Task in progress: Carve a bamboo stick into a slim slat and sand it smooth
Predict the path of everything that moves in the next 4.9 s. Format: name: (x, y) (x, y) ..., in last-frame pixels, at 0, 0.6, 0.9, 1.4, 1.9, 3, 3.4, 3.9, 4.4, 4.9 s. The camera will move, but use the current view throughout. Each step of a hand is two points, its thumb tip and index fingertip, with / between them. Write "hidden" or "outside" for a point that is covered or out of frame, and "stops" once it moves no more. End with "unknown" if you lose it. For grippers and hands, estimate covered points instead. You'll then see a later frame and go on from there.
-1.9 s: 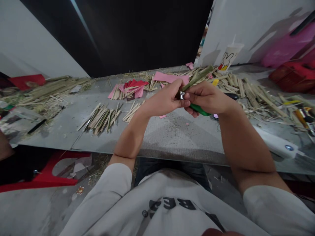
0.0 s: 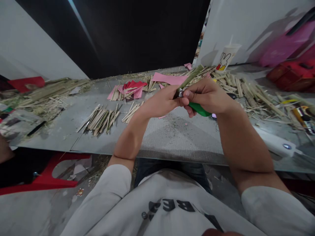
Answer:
flat bamboo slat: (188, 80) (188, 81) (190, 78) (190, 79) (192, 78) (189, 75) (197, 71) (194, 70) stops
left hand: (199, 103)/(193, 105) (198, 111)/(186, 100) (202, 108)/(196, 98) (201, 111)/(189, 98) (202, 103)/(192, 99) (199, 101)/(183, 94) (200, 97)/(182, 89) (197, 94)/(181, 88) stops
right hand: (181, 96)/(188, 107) (173, 103)/(185, 113) (177, 99)/(187, 110) (176, 104)/(188, 114) (185, 97)/(189, 110) (180, 94)/(192, 108) (180, 91)/(192, 104) (184, 86)/(193, 101) (180, 90)/(190, 104) (178, 93)/(189, 106)

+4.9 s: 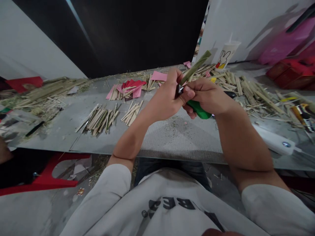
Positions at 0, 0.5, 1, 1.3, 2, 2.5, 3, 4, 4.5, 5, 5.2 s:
flat bamboo slat: (193, 69) (192, 70) (189, 69) (189, 71) (189, 69) (186, 74) (187, 75) (174, 64) (174, 70) (180, 76) (181, 76)
green utility knife: (194, 105) (194, 104) (195, 101) (193, 103) (195, 101) (193, 102) (194, 103) hidden (178, 91) (189, 90) (189, 92)
left hand: (197, 93)/(181, 87) (197, 94)/(183, 89) (196, 89)/(181, 87) (199, 89)/(184, 87) (198, 87)/(186, 84) (196, 90)/(181, 90) (195, 91)/(179, 90) (167, 65)/(166, 78) (164, 79)/(168, 80) (170, 82)/(170, 87) (169, 83)/(169, 87)
right hand: (177, 91)/(189, 104) (180, 86)/(191, 102) (179, 82)/(189, 97) (176, 86)/(188, 102) (178, 82)/(188, 97) (177, 91)/(187, 100) (176, 88)/(188, 100) unknown

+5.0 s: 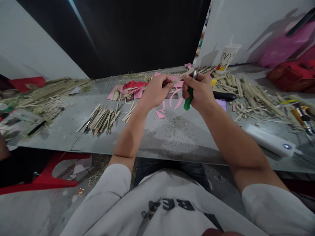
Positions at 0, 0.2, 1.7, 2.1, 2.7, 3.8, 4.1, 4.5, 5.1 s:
flat bamboo slat: (181, 77) (182, 78) (165, 103) (167, 104) (169, 106) (169, 110) (171, 108) (171, 110) (169, 113)
green utility knife: (190, 92) (190, 93) hidden (181, 107) (179, 114) (185, 109) (179, 114) (178, 116) (180, 111)
left hand: (171, 84)/(171, 88) (171, 84)/(170, 88) (165, 109)/(167, 112) unknown

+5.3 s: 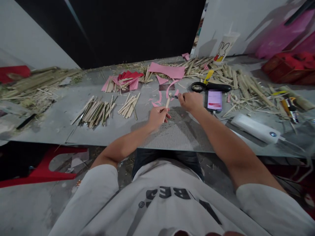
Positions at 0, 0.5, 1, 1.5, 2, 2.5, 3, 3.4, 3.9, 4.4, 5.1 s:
green utility knife: (181, 98) (181, 99) (180, 101) (176, 105) (176, 102) (180, 100) (179, 102) (194, 92) (177, 103) (179, 103) (175, 105)
right hand: (179, 95)/(184, 101) (178, 96)/(183, 101) (175, 97)/(179, 110) (172, 102)/(178, 111) (173, 99)/(177, 107) (176, 98)/(180, 104) (176, 98)/(180, 102) (193, 88)/(194, 97) (174, 100)/(178, 108) (175, 99)/(179, 107) (173, 101)/(176, 109)

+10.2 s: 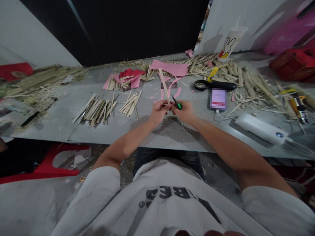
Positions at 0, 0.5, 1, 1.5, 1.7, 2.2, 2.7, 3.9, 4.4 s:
flat bamboo slat: (164, 87) (169, 86) (171, 88) (173, 91) (173, 90) (174, 95) (173, 94) (179, 102) (175, 99)
green utility knife: (178, 104) (180, 102) (178, 104) (178, 104) (179, 102) (183, 99) (181, 103) (197, 88) (187, 96)
left hand: (170, 104)/(170, 106) (169, 102)/(170, 105) (170, 105)/(170, 109) (170, 106)/(169, 112) (170, 105)/(169, 111) (171, 107)/(170, 113) (171, 108)/(170, 113) (173, 112)/(173, 117) (174, 108)/(176, 111)
right hand: (168, 106)/(172, 111) (174, 102)/(179, 107) (175, 102)/(180, 109) (176, 102)/(180, 108) (176, 101)/(179, 106) (180, 96)/(184, 105) (178, 98)/(182, 107) (194, 80)/(189, 94) (181, 92)/(181, 102)

